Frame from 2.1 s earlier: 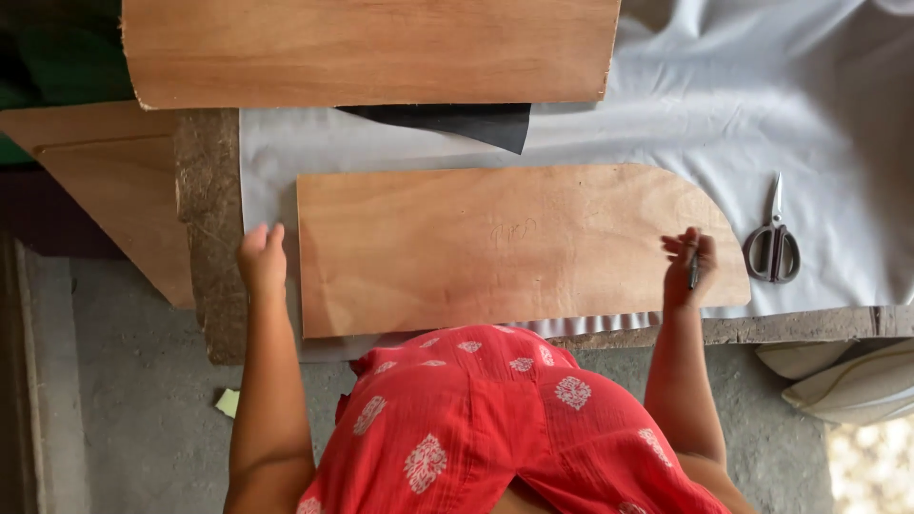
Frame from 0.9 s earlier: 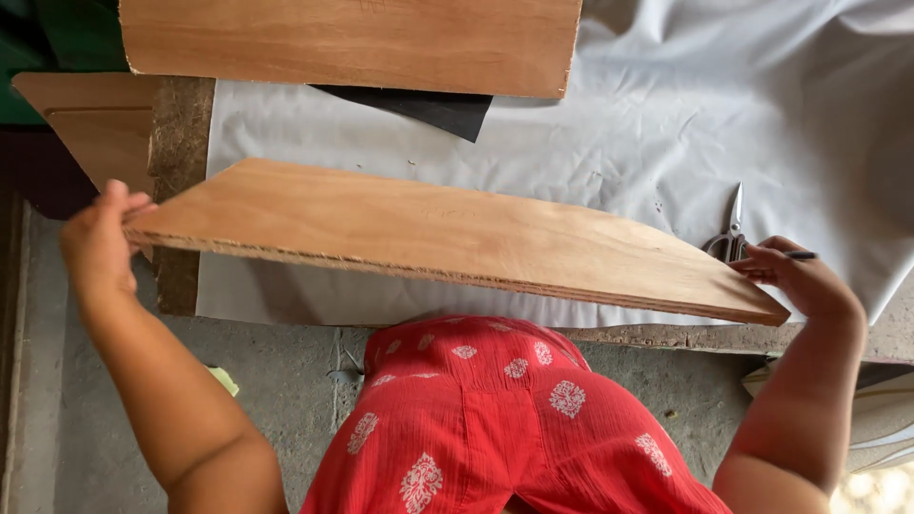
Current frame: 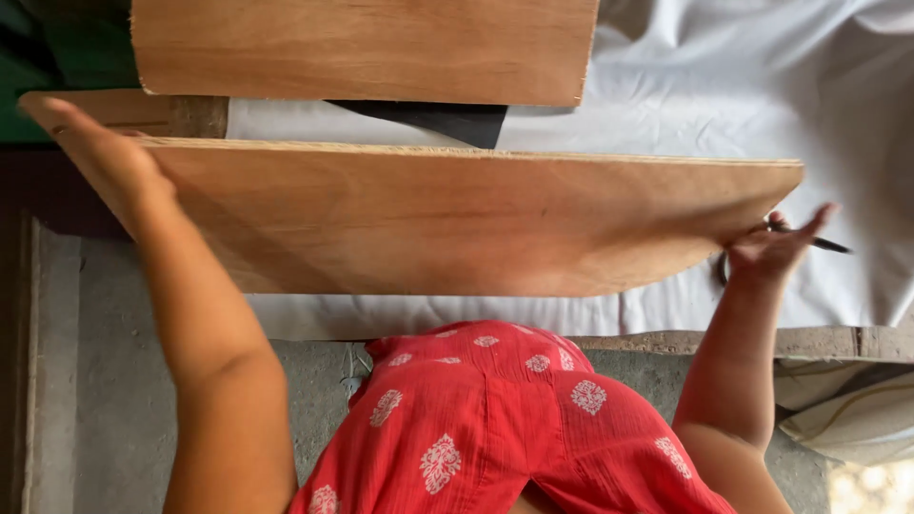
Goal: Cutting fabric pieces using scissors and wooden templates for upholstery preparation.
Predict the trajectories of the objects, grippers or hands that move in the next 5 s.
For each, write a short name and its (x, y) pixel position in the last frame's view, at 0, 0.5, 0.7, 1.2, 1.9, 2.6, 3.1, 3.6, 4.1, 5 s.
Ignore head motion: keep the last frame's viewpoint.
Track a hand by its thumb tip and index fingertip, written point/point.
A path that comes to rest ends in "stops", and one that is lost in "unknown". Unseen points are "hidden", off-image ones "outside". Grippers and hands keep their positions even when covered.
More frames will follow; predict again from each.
narrow curved plywood template: (457, 221) (457, 224) (458, 237) (456, 238) (436, 236) (436, 236) (436, 236) (436, 236) (443, 238) (467, 256)
light gray fabric sheet: (700, 126) (700, 126) (700, 126) (700, 126) (700, 126) (726, 179) (723, 199) (704, 204) (568, 167) (568, 167)
black and silver pen: (814, 240) (731, 212) (725, 213) (678, 251) (754, 281) (742, 342) (742, 338) (756, 362) (679, 264) (681, 296)
left hand: (46, 110)/(69, 114) (130, 110)/(186, 140) (179, 129)/(202, 154) (241, 228)/(229, 220) (195, 250)/(173, 240) (223, 304)/(225, 315) (216, 309)/(215, 315) (215, 329)/(210, 329) (229, 256)/(227, 259) (215, 290)/(221, 284)
right hand: (819, 207)/(774, 208) (715, 174)/(718, 213) (710, 200)/(733, 208) (666, 249)/(681, 251) (744, 262)/(770, 275) (715, 318)/(755, 345) (715, 323)/(744, 339) (732, 357)/(744, 355) (674, 259)/(681, 268) (664, 306)/(681, 297)

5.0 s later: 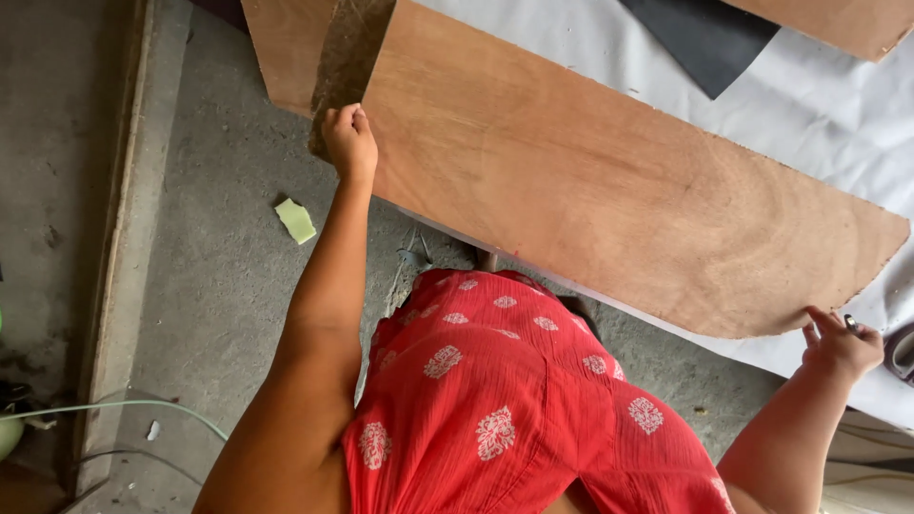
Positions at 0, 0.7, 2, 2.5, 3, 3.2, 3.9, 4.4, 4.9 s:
narrow curved plywood template: (614, 183) (606, 184) (575, 193) (602, 180) (602, 180) (602, 180) (602, 180) (602, 180) (612, 131)
light gray fabric sheet: (835, 128) (835, 128) outside outside outside outside outside outside outside
black and silver pen: (855, 328) (845, 335) (784, 370) outside outside outside outside outside (887, 303)
left hand: (357, 112)/(363, 108) (352, 134)/(355, 107) (351, 180)/(348, 188) outside outside outside outside (353, 68)/(340, 69) (398, 68)/(375, 57)
right hand: (824, 329)/(855, 330) (799, 324)/(845, 330) (771, 354)/(790, 371) outside outside outside unknown

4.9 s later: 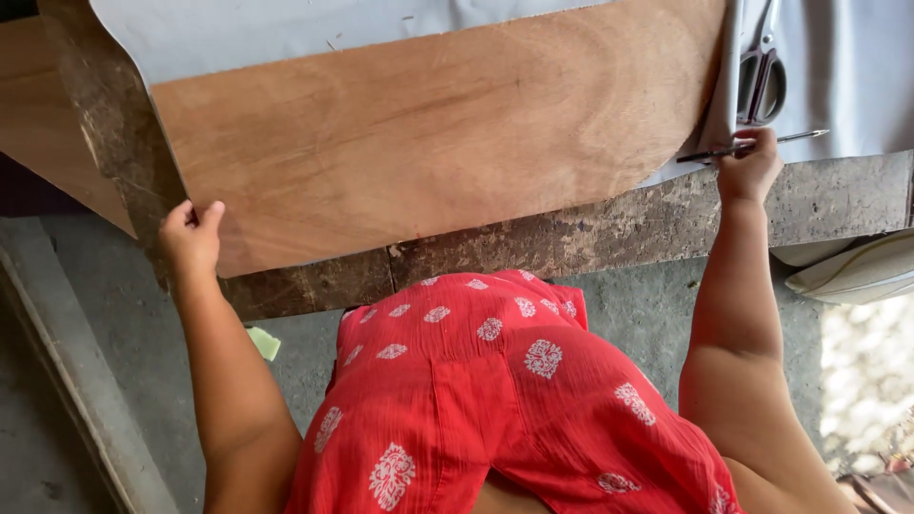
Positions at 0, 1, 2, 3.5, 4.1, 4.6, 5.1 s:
narrow curved plywood template: (440, 136) (481, 120) (462, 133) (447, 136) (416, 124) (424, 134) (422, 135)
light gray fabric sheet: (828, 71) outside stops
black and silver pen: (750, 146) (726, 134) (717, 147) (715, 149) (299, 259) (236, 283) (416, 274)
left hand: (217, 203)/(193, 203) (193, 198)/(182, 177) (195, 203)/(173, 173) (197, 198)/(182, 176) (212, 223)/(182, 199) stops
right hand: (716, 150)/(734, 135) (695, 156)/(735, 137) (684, 150)/(724, 140) (693, 137)/(718, 143) (290, 265)/(288, 264) (222, 289)/(217, 287) (412, 277)/(405, 273)

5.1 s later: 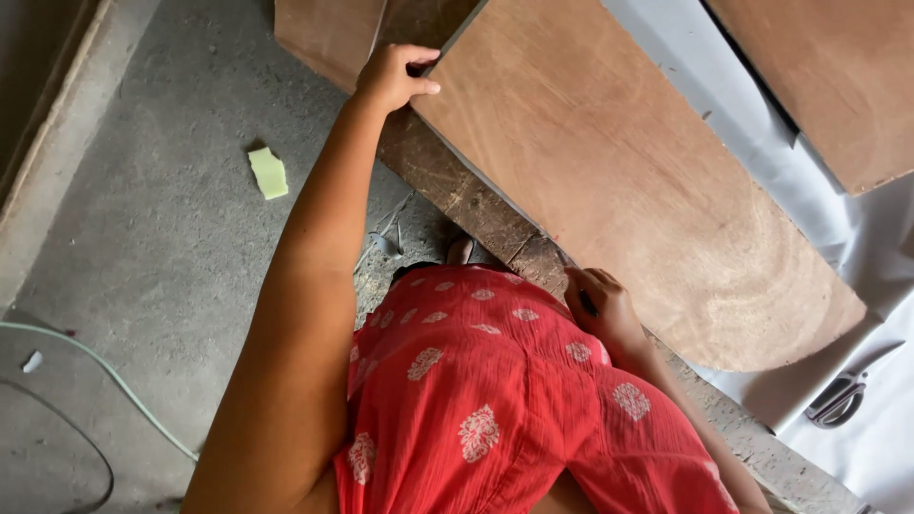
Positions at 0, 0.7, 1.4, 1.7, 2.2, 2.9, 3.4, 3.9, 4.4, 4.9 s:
narrow curved plywood template: (628, 186) (632, 188) (629, 200) (647, 200) (644, 196) (642, 198) (648, 201) (642, 200) (631, 182) (631, 182)
black and silver pen: (576, 283) (568, 272) (797, 387) (802, 394) (801, 392) (798, 393) (795, 395) (798, 392) (827, 388) (722, 24)
left hand: (437, 88)/(437, 51) (434, 90)/(436, 56) (450, 53)/(450, 40) (449, 56)/(448, 29) (462, 46)/(446, 25) (466, 34)/(455, 17) (473, 47)/(455, 12) (465, 58)/(450, 27) (461, 49)/(457, 7) (561, 89)/(556, 43)
right hand: (570, 282)/(564, 274) (561, 294)/(561, 269) (781, 349)/(789, 369) (770, 350)/(794, 374) (766, 354)/(788, 377) (763, 354)/(784, 377) (760, 356)/(779, 380) (761, 356)/(782, 378) (831, 381)/(835, 375) (731, 18)/(716, 16)

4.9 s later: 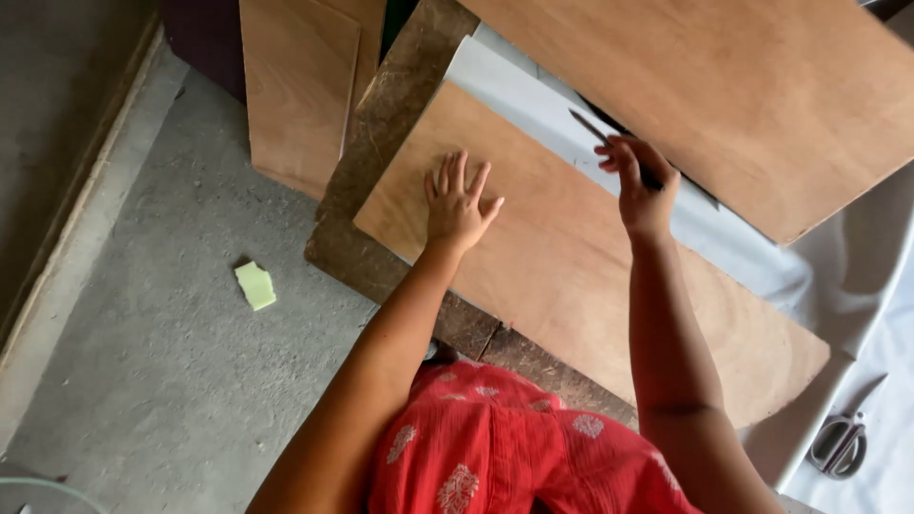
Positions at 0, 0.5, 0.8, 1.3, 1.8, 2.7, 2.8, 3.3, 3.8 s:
narrow curved plywood template: (586, 264) (586, 264) (586, 264) (586, 264) (586, 264) (531, 261) (537, 264) (570, 262) (594, 261)
light gray fabric sheet: (857, 286) (857, 286) (857, 286) (857, 286) (857, 286) (849, 364) (834, 351) (875, 345) (844, 317)
black and silver pen: (614, 147) (735, 388) (759, 503) (755, 456) outside outside outside outside (798, 500)
left hand: (500, 199)/(487, 164) (497, 205)/(490, 171) (550, 230)/(560, 201) (672, 402)/(716, 391) (660, 396)/(707, 386) (448, 299)/(441, 295) (436, 302)/(440, 303) (355, 251)/(336, 232) (398, 206)/(354, 188)
right hand: (619, 142)/(608, 140) (726, 380)/(718, 363) (747, 490)/(743, 482) (744, 453)/(738, 450) (906, 366)/(901, 370) outside outside outside (788, 471)/(802, 487)

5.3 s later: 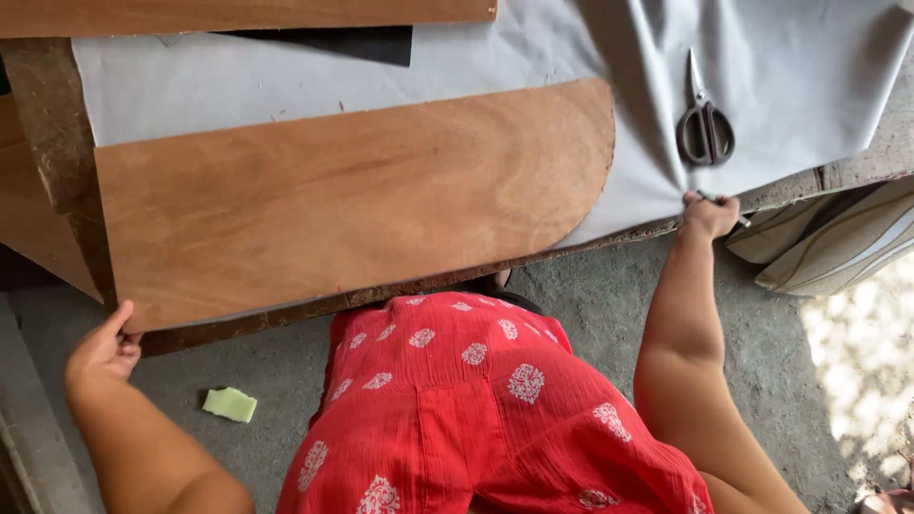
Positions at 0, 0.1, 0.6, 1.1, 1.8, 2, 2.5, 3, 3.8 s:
wide curved plywood template: (243, 13) (243, 13) (243, 13) (243, 13) outside outside outside outside outside
light gray fabric sheet: (671, 79) (659, 82) (660, 58) stops
black and silver pen: (723, 208) (714, 222) (756, 168) (668, 93) (645, 126) (655, 139) (683, 89) outside outside
left hand: (133, 298)/(131, 305) (130, 309)/(128, 316) (79, 287)/(46, 296) (456, 69)/(445, 53) (414, 16)/(408, 46) (418, 12)/(412, 45) (410, 24)/(405, 45) (387, 19)/(383, 39) outside
right hand: (691, 195)/(712, 198) (682, 207)/(704, 211) (779, 161)/(753, 150) (659, 83)/(649, 78) (635, 114)/(640, 125) (643, 127)/(644, 138) (668, 72)/(658, 75) outside outside

